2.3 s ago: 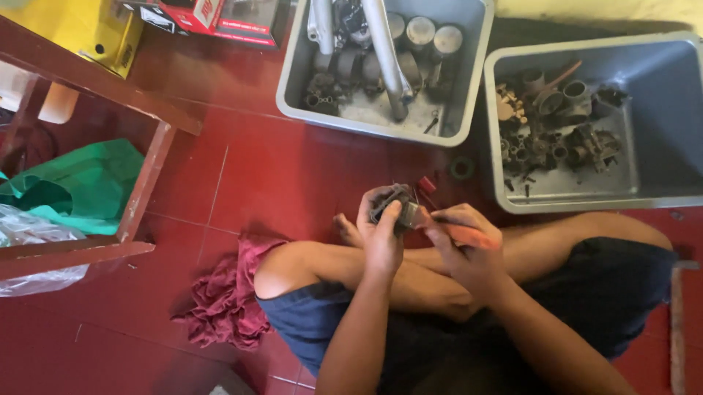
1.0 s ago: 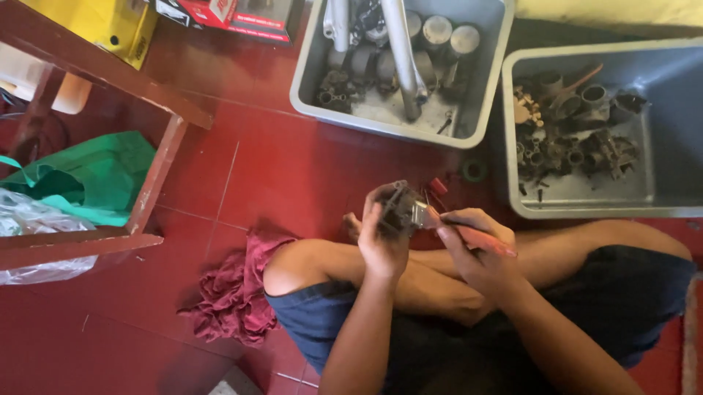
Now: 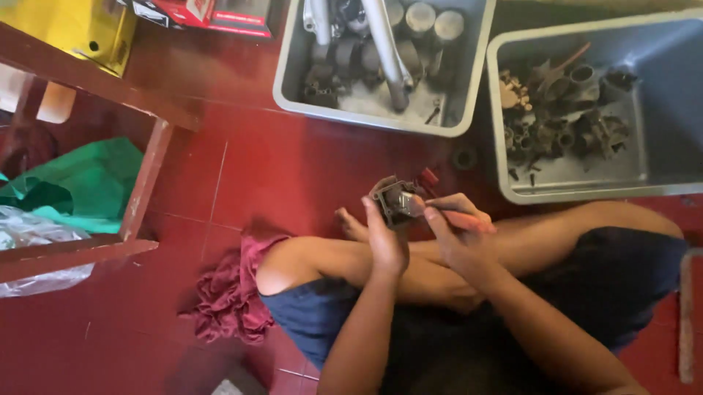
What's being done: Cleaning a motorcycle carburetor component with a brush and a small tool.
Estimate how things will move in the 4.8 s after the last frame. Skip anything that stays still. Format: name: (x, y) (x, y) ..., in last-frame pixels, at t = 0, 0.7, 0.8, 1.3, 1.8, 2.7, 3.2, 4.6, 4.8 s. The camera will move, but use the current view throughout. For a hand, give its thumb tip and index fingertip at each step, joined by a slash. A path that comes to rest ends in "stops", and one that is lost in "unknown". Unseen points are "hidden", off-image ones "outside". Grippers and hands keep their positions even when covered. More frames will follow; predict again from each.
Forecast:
orange-handled paintbrush: (445, 215) (445, 246) (448, 251) (448, 229) (535, 263) (495, 226) (568, 284) (668, 256) outside
carburetor float bowl: (393, 203) (399, 224) (402, 227) (393, 221) (388, 222) (416, 224) (479, 244) (565, 204) (570, 183)
left hand: (366, 193)/(348, 201) (359, 195)/(403, 176) (365, 192)/(415, 193) (360, 201)/(384, 195) (355, 202)/(388, 193) (387, 201)/(417, 194) (456, 204)/(486, 207) (568, 184)/(560, 169) (568, 164)/(551, 150)
right hand: (423, 213)/(426, 206) (430, 250)/(426, 241) (432, 255)/(432, 248) (432, 233)/(432, 223) (515, 260)/(511, 247) (489, 220)/(480, 226) (554, 276)/(546, 289) (678, 247)/(659, 253) outside/(701, 186)

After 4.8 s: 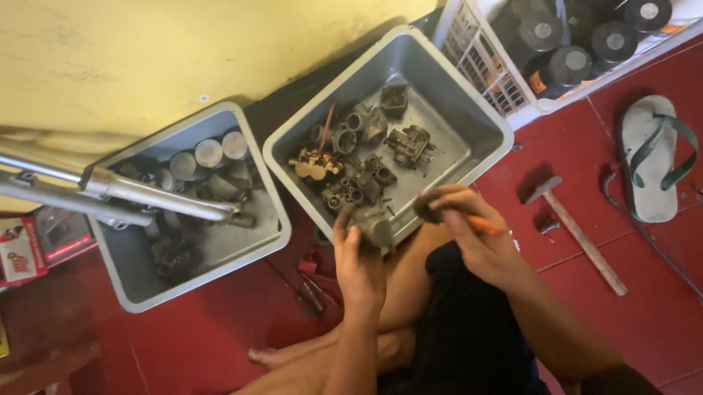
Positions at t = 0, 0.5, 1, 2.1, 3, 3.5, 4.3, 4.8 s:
orange-handled paintbrush: (461, 218) (398, 246) (417, 247) (351, 327) (348, 333) (331, 316) (327, 332) (326, 367)
carburetor float bowl: (372, 228) (374, 251) (314, 318) (286, 366) (289, 335) (294, 330) (281, 328) (285, 329)
left hand: (352, 224)/(348, 205) (345, 235)/(353, 221) (267, 309)/(298, 293) outside/(267, 324) (250, 332)/(277, 307) (266, 322)/(279, 307) (240, 334)/(258, 316) (246, 333)/(262, 315)
right hand: (443, 211)/(426, 206) (373, 271)/(366, 233) (417, 239)/(392, 255) (304, 358)/(325, 359) (312, 354)/(306, 345) (296, 334)/(299, 326) (294, 345)/(299, 338) (297, 379)/(290, 368)

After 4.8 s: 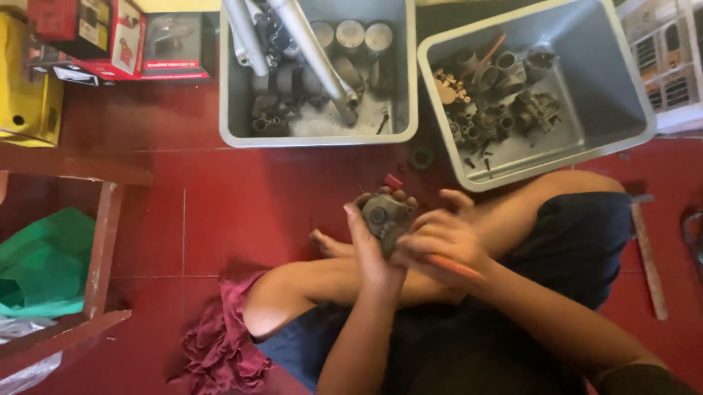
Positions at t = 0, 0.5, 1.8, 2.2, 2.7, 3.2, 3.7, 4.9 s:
orange-handled paintbrush: (437, 259) (453, 242) (443, 217) (468, 194) (490, 196) (593, 140) (553, 105) (296, 108)
carburetor float bowl: (386, 219) (386, 214) (400, 225) (398, 231) (405, 219) (536, 152) hidden hidden
left hand: (346, 208)/(368, 198) (339, 207)/(365, 194) (384, 201)/(404, 205) (376, 198)/(402, 195) (389, 203)/(412, 174) (532, 117)/(533, 111) (532, 124)/(537, 128) (240, 181)/(247, 177)
right hand: (401, 260)/(398, 248) (411, 228)/(420, 224) (407, 228)/(421, 208) (427, 206)/(437, 194) (459, 204)/(457, 193) (548, 181)/(567, 152) (578, 129)/(566, 103) (306, 130)/(314, 124)

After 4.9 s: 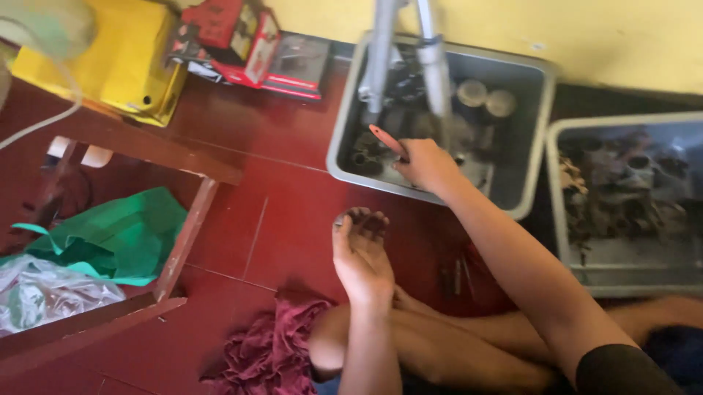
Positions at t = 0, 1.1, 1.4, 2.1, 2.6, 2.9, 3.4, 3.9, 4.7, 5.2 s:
orange-handled paintbrush: (393, 146) (421, 244) (479, 305) (515, 323) (471, 333) (445, 307) (437, 304) (468, 278) (431, 391) (454, 316)
metal carburetor body: (371, 154) (386, 219) (434, 262) (428, 376) (394, 366) (381, 345) (378, 333) (370, 324) (392, 317) (390, 323)
left hand: (342, 217)/(350, 215) (351, 206)/(380, 192) (399, 257)/(425, 211) outside/(424, 331) (348, 339)/(381, 312) (339, 320)/(367, 298) (340, 313)/(364, 298) (343, 318)/(357, 304) (373, 308)/(375, 298) (363, 310)/(376, 300)
right hand: (398, 169)/(406, 164) (418, 242)/(418, 229) (468, 292)/(459, 280) (466, 350)/(459, 323) (442, 357)/(439, 343) (422, 329)/(418, 321) (421, 315)/(416, 311) (449, 283)/(433, 282) outside/(405, 370) (420, 321)/(423, 306)

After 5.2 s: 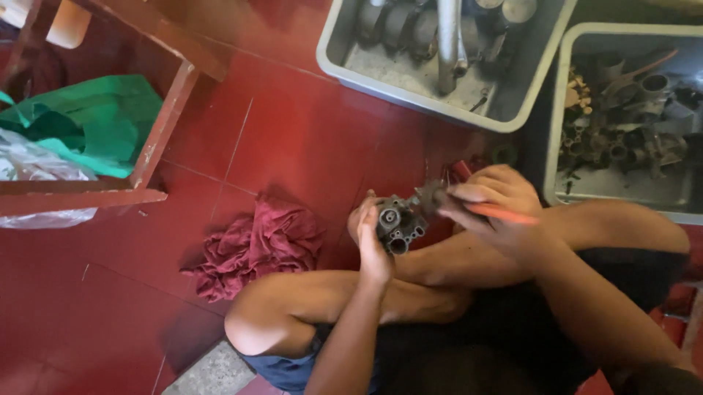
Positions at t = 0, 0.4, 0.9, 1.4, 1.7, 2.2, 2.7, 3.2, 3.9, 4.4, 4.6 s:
orange-handled paintbrush: (478, 208) (493, 206) (470, 223) (492, 201) (483, 212) (486, 220) (465, 207) (480, 204) (465, 211) (484, 194) (459, 204)
metal carburetor body: (399, 223) (398, 226) (384, 225) (389, 226) (389, 225) (389, 227) (387, 228) (389, 222) stops
left hand: (374, 207)/(387, 202) (370, 212)/(389, 203) (345, 207)/(368, 194) (358, 201)/(376, 202) (352, 204)/(370, 202) (350, 207)/(374, 201) (349, 217)/(372, 207) (355, 215)/(374, 206) (349, 203)/(373, 197) (347, 199)/(379, 196) (349, 199)/(384, 201)
right hand: (440, 212)/(446, 196) (442, 202)/(455, 193) (435, 231)/(439, 225) (447, 212)/(460, 221) (441, 222)/(462, 233) (441, 227)/(449, 230) (441, 211)/(452, 221) (445, 213)/(448, 211) (435, 220)/(441, 212) (442, 204)/(450, 207) (437, 211)/(445, 217)

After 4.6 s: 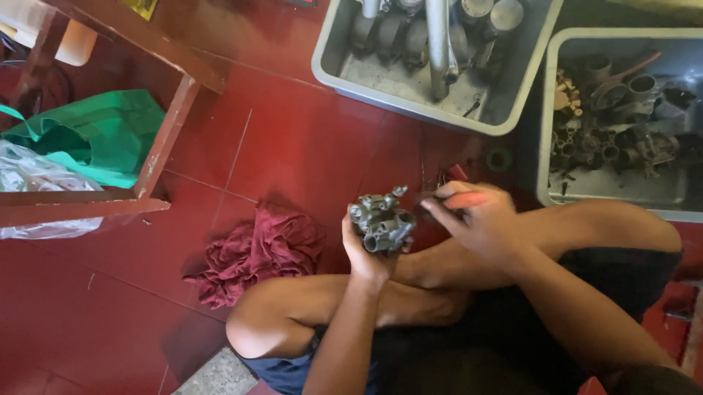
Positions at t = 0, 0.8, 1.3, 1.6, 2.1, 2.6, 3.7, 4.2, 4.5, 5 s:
orange-handled paintbrush: (450, 202) (454, 217) (451, 222) (444, 226) (448, 210) (446, 170) (407, 186) stops
metal carburetor body: (382, 223) (377, 216) (373, 215) (378, 218) (380, 207) (393, 185) (374, 188) (345, 220) (339, 220) (338, 203)
small red and black screwdriver: (437, 187) (437, 187) (437, 187) (437, 187) (437, 187) hidden (444, 173) (408, 256) (398, 248) (394, 231)
left hand: (344, 201)/(379, 202) (350, 210)/(363, 205) (347, 209)/(361, 205) (353, 210)/(363, 205) (365, 201)/(361, 200) (371, 164)/(350, 179) (338, 181)/(350, 175) (311, 232)/(318, 220) (308, 219)/(318, 215) (310, 202)/(321, 201)
right hand: (430, 209)/(438, 215) (421, 223)/(424, 217) (417, 228)/(427, 216) (410, 226)/(425, 221) (420, 218)/(427, 225) (432, 188)/(452, 170) (447, 181)/(458, 174) (422, 278)/(406, 253) (400, 263)/(395, 242) (396, 250)/(392, 227)

